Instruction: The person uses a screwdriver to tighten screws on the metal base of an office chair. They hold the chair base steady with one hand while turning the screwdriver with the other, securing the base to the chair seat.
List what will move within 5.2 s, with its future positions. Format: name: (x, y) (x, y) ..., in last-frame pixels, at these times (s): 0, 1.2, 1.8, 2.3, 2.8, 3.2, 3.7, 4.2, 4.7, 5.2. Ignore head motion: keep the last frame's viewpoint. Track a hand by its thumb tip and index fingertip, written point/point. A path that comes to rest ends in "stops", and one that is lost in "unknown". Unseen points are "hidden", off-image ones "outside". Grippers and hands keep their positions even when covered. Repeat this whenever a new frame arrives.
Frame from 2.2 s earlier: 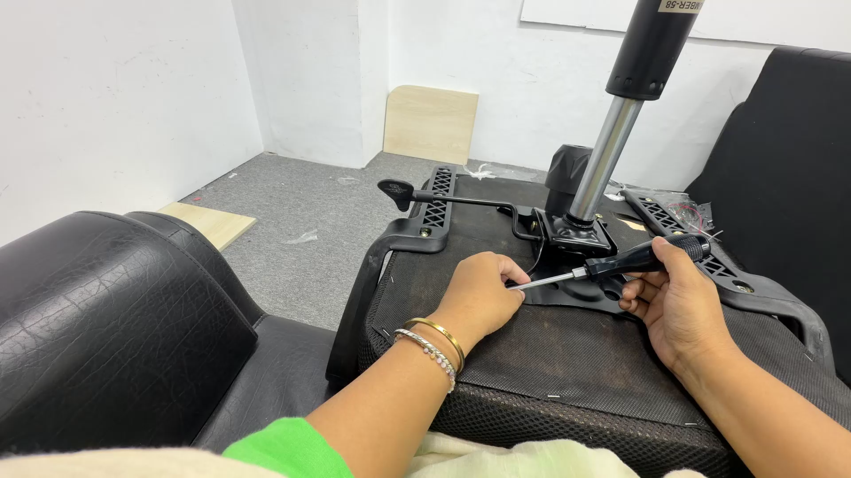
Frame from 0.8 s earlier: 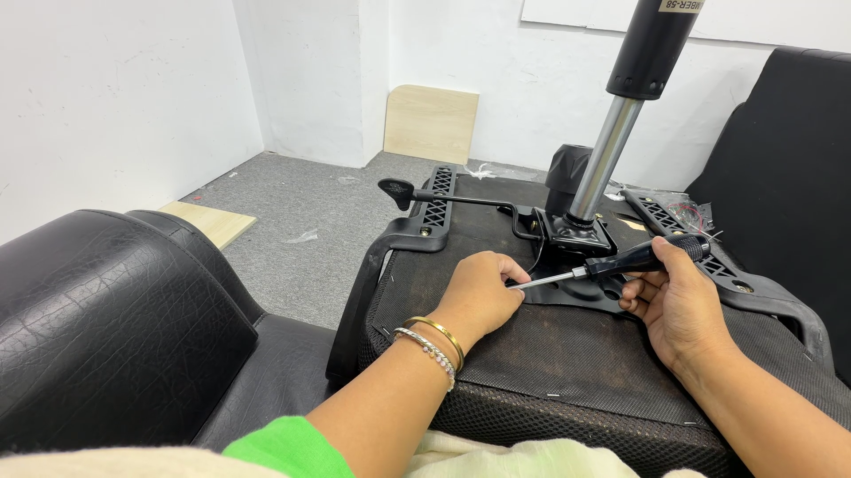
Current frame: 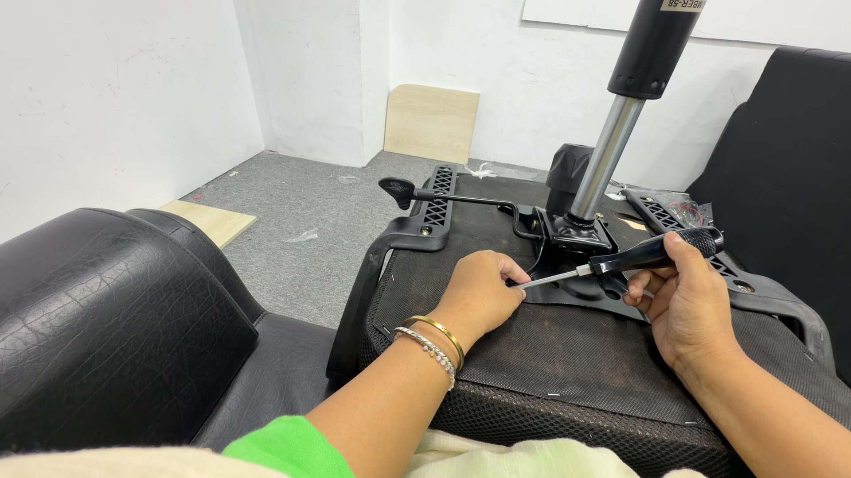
black-handled screwdriver: (625, 260) (636, 257) (612, 205) (587, 192) (563, 183) (560, 182) stops
left hand: (523, 293)/(528, 286) (517, 270)/(522, 270) (512, 274)/(522, 268) (515, 275)/(525, 270) (519, 269)/(530, 267) (524, 271)/(526, 266) (527, 270)/(525, 270) stops
right hand: (671, 236)/(646, 254) (654, 238)/(642, 243) (610, 191)/(611, 197) (572, 174)/(596, 168) (549, 188)/(602, 94) (548, 149)/(598, 102) (544, 146)/(585, 98) (560, 151)/(574, 95) (549, 140)/(588, 100) (555, 136)/(573, 100)

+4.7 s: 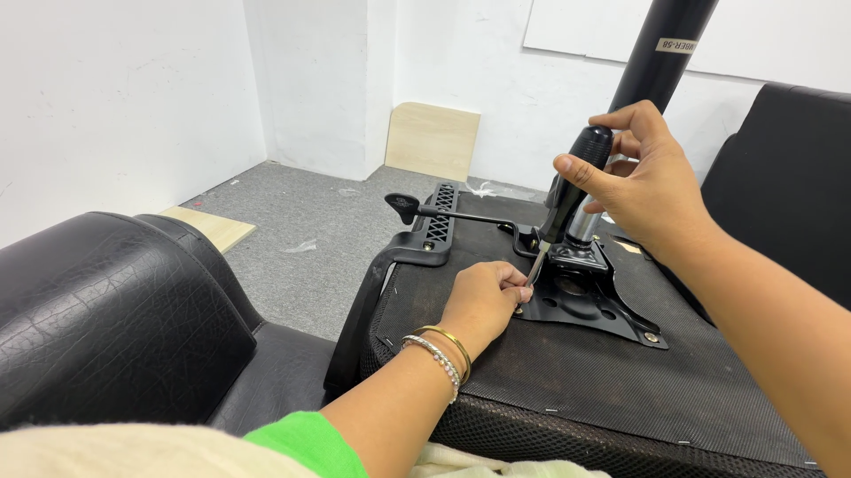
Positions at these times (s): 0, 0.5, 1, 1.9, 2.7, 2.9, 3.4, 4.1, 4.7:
right hand: (556, 164)/(594, 128) (562, 161)/(579, 127) (566, 161)/(573, 126) (564, 153)/(574, 135) (582, 150)/(579, 129) (591, 148)/(580, 129) (591, 144)/(587, 119) (592, 144)/(584, 127) (592, 144)/(595, 128)

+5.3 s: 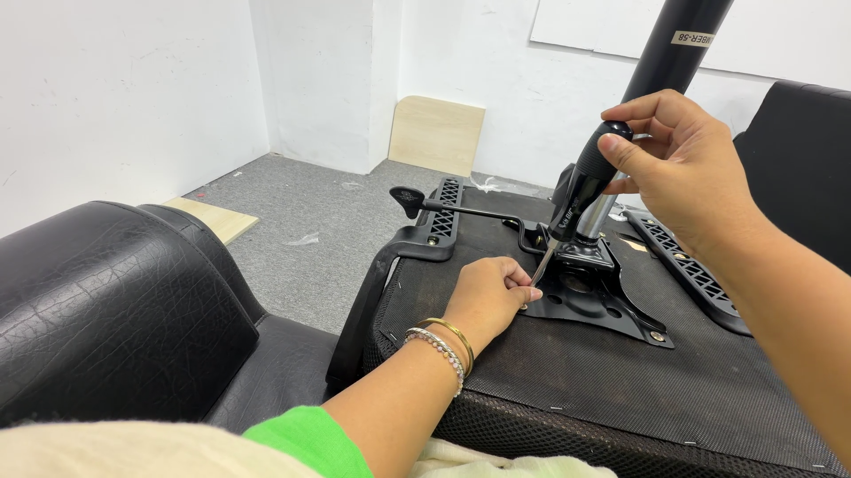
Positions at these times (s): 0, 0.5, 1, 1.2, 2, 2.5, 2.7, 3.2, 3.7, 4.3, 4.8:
right hand: (602, 140)/(602, 124) (586, 140)/(597, 125) (583, 147)/(605, 133) (592, 143)/(607, 125) (591, 151)/(590, 123) (589, 149)/(604, 127) (593, 147)/(597, 116) (586, 147)/(586, 119) (608, 138)/(611, 112) (601, 141)/(602, 111) (582, 145)/(597, 124)

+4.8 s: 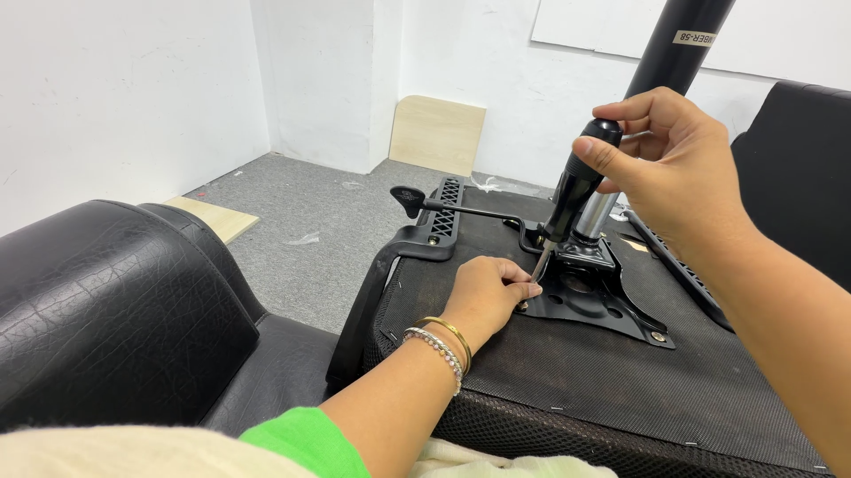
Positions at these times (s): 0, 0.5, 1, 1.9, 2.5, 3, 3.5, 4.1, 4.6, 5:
right hand: (582, 144)/(598, 123) (584, 148)/(580, 118) (591, 147)/(582, 115) (582, 149)/(591, 127) (601, 140)/(597, 116) (581, 150)/(596, 128) (598, 144)/(594, 119) (586, 145)/(599, 127) (593, 144)/(597, 120) (587, 154)/(581, 122)

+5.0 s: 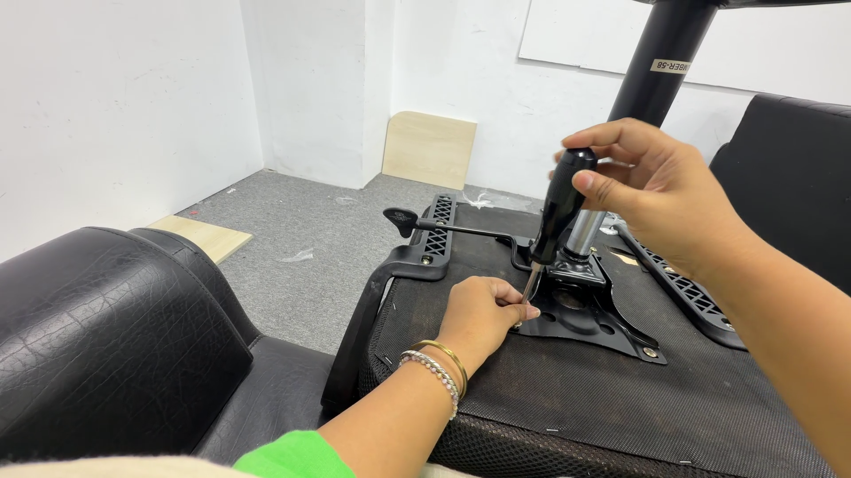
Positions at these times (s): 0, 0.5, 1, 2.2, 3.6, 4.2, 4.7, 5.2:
left hand: (535, 312)/(526, 312) (536, 309)/(526, 311) (535, 306)/(527, 306) (540, 302)/(531, 302) (543, 303)/(530, 303) (534, 300)/(533, 299) (537, 305)/(531, 302) (535, 297)/(541, 301)
right hand: (572, 179)/(565, 148) (579, 171)/(576, 151) (585, 167)/(587, 139) (578, 172)/(576, 142) (565, 177)/(586, 147) (582, 171)/(579, 138) (588, 163)/(599, 129) (591, 165)/(589, 139)

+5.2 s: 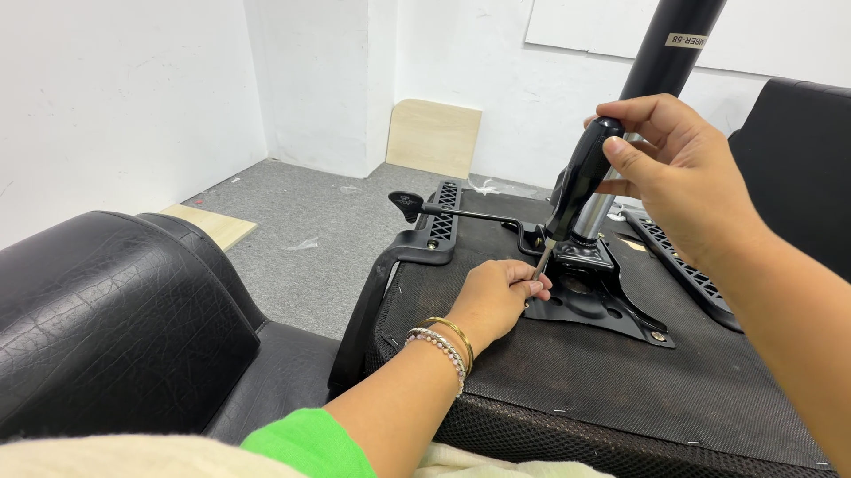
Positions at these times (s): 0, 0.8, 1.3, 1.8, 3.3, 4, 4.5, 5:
right hand: (599, 146)/(597, 120) (590, 148)/(604, 125) (589, 147)/(599, 126) (603, 142)/(602, 116) (602, 152)/(605, 116) (579, 166)/(611, 125) (595, 165)/(622, 123) (600, 163)/(607, 119)

